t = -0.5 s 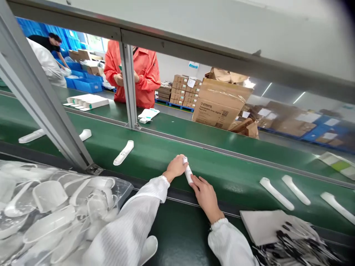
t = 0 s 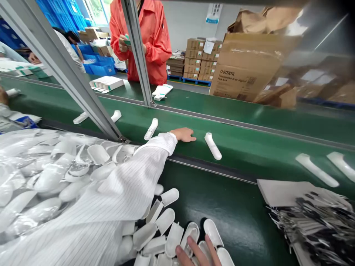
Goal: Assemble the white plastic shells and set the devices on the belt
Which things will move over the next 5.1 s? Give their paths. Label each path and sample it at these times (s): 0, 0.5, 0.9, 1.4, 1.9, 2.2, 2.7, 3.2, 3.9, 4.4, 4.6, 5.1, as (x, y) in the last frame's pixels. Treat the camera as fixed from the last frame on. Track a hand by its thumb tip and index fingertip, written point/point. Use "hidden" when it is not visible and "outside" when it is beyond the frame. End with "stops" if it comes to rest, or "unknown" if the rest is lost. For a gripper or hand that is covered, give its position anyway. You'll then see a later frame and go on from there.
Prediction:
white handheld device: (151, 129) (151, 129) (151, 129) (151, 129) (181, 136) (188, 137) (194, 136) (204, 135) (212, 134) stops
white handheld device: (116, 116) (116, 116) (116, 116) (116, 116) (116, 116) (116, 116) (116, 116) (116, 116) (167, 123) (179, 138) (179, 136) (188, 139)
white plastic cover shell: hidden hidden hidden (172, 181) (200, 191) (214, 157) (196, 147) (203, 147) hidden hidden hidden hidden
white plastic cover shell: hidden hidden hidden hidden hidden (217, 181) (217, 181) (217, 181) (213, 179) (192, 142) (187, 140) (194, 148)
left hand: (196, 141)/(193, 136) (183, 140)/(181, 136) (186, 139)/(183, 138) (192, 139)/(190, 139) (181, 124)/(176, 118) (187, 130)/(186, 127) (196, 132)/(193, 130) (204, 133)/(200, 133) (169, 127)/(168, 125) (180, 129)/(177, 128) (183, 129)/(179, 129) (190, 131)/(187, 130)

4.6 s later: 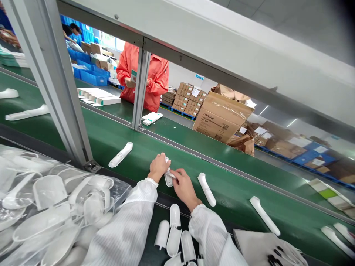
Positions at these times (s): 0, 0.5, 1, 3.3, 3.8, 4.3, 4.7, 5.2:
white handheld device: (168, 173) (176, 176) (235, 189) stops
white plastic cover shell: (171, 174) (177, 184) hidden hidden hidden hidden hidden hidden
white plastic cover shell: hidden hidden hidden hidden (231, 226) (208, 225) (212, 226) (211, 230)
left hand: (169, 161)/(165, 159) (176, 164)/(172, 162) (155, 153)/(150, 145) (174, 155)/(171, 158) (179, 159)/(175, 159) (174, 153)/(167, 149) (175, 155)/(166, 148) (177, 163)/(169, 153)
right hand: (176, 179)/(169, 171) (179, 191)/(172, 185) (177, 211)/(171, 204) unknown

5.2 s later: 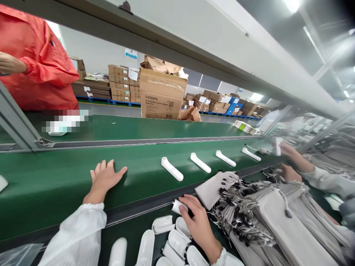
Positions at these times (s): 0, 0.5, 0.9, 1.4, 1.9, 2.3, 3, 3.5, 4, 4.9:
white handheld device: (201, 163) (201, 163) (205, 155) (159, 154) (128, 186) (160, 169) (172, 187) stops
white handheld device: hidden hidden hidden (30, 197) (30, 197) (65, 194) (102, 190) (111, 188) (111, 190) (152, 189)
white plastic cover shell: (180, 208) (180, 206) (180, 206) (180, 206) (180, 206) (180, 206) (181, 211) (176, 216) (144, 184) hidden
left hand: (126, 167)/(112, 161) (125, 168)/(113, 162) (126, 165)/(117, 161) (136, 153)/(139, 152) (148, 154)/(154, 167) (90, 158)/(86, 156) (112, 171)/(109, 166) (125, 168)/(123, 166) (136, 168)/(134, 164) (113, 158)/(109, 153)
right hand: (183, 206)/(178, 199) (191, 178)/(190, 171) (205, 163)/(208, 160) (161, 163)/(162, 149) (146, 185)/(145, 170) (167, 171)/(171, 170) (179, 218)/(172, 206) (177, 214)/(173, 213) (145, 187)/(137, 180) (166, 200)/(161, 189)

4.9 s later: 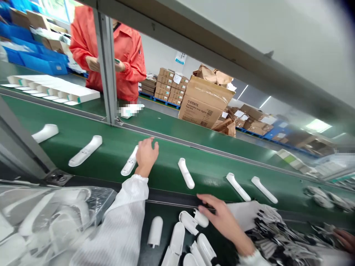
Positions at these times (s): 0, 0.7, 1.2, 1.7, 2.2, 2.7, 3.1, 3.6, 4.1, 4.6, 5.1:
white handheld device: (130, 163) (154, 168) (160, 169) (167, 170) (171, 170) (207, 181) stops
white handheld device: (85, 151) (85, 151) (85, 151) (85, 151) (85, 151) (127, 164) (150, 171) (159, 170) (164, 169) (173, 172) (173, 172)
white handheld device: (44, 133) (44, 133) (44, 133) (44, 133) (44, 133) (44, 133) (44, 133) (44, 133) (44, 133) (136, 167) (139, 170)
white plastic cover shell: (201, 218) (165, 176) (164, 176) (170, 176) (173, 177) hidden hidden hidden hidden hidden hidden
white plastic cover shell: (155, 231) (155, 231) (155, 231) (155, 231) (155, 231) (151, 238) (159, 173) (165, 175) (167, 173) hidden hidden
white plastic cover shell: hidden hidden hidden hidden hidden hidden hidden hidden (179, 213) (181, 210) (175, 201)
left hand: (160, 145)/(157, 139) (155, 154)/(149, 154) (160, 155)/(154, 156) (166, 156)/(160, 156) (171, 158)/(166, 158) (151, 148)/(147, 143) (154, 152)/(151, 152) (159, 153)/(155, 153) (164, 149)/(160, 146) (145, 152)/(143, 149) (152, 152)/(149, 153)
right hand: (196, 198)/(192, 186) (165, 181)/(164, 172) (166, 182)/(162, 174) (173, 182)/(169, 175) (174, 182)/(173, 176) (155, 243)/(140, 248) (158, 176)/(159, 170) (165, 176)/(164, 171) (167, 179)/(167, 169) (179, 202)/(173, 205) (183, 205)/(176, 204)

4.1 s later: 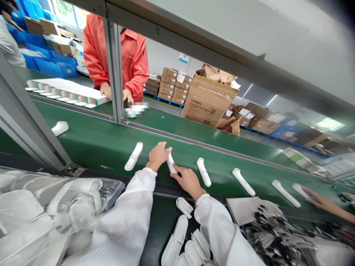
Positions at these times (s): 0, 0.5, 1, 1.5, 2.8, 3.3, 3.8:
white handheld device: (171, 164) (179, 166) stops
white handheld device: (133, 156) (147, 161) (153, 163) (159, 163) (165, 169) stops
white handheld device: (59, 129) (59, 129) (59, 129) (59, 129) (59, 129) (59, 129) (132, 169)
white plastic cover shell: (184, 207) (186, 205) (181, 195) (178, 191) hidden hidden hidden
left hand: (170, 147)/(166, 144) (153, 149)/(151, 147) (159, 150)/(156, 150) (164, 151)/(160, 151) (158, 142)/(156, 142) (137, 143)/(133, 137) (145, 151)/(143, 148)
right hand: (173, 175)/(173, 166) (185, 196)/(179, 199) (188, 198)/(182, 197) (187, 186)/(173, 188) (161, 191)/(162, 184) (162, 206)/(157, 203) unknown

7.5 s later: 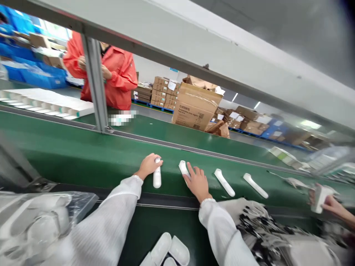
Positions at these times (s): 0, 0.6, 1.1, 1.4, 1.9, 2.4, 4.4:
white handheld device: (184, 169) (186, 167) (192, 166) (178, 166) (165, 171) (149, 173) (177, 181)
white handheld device: (157, 175) (159, 179) (161, 177) (167, 182) stops
left hand: (161, 162)/(159, 161) (167, 165)/(164, 163) (165, 161)/(163, 158) (178, 156)/(176, 156) (166, 160)/(165, 158) (152, 157)/(149, 158) (151, 176)/(150, 181)
right hand: (183, 176)/(185, 165) (186, 175)/(185, 164) (192, 172)/(195, 163) (181, 170)/(180, 163) (169, 177)/(169, 169) (182, 250)/(174, 237) unknown

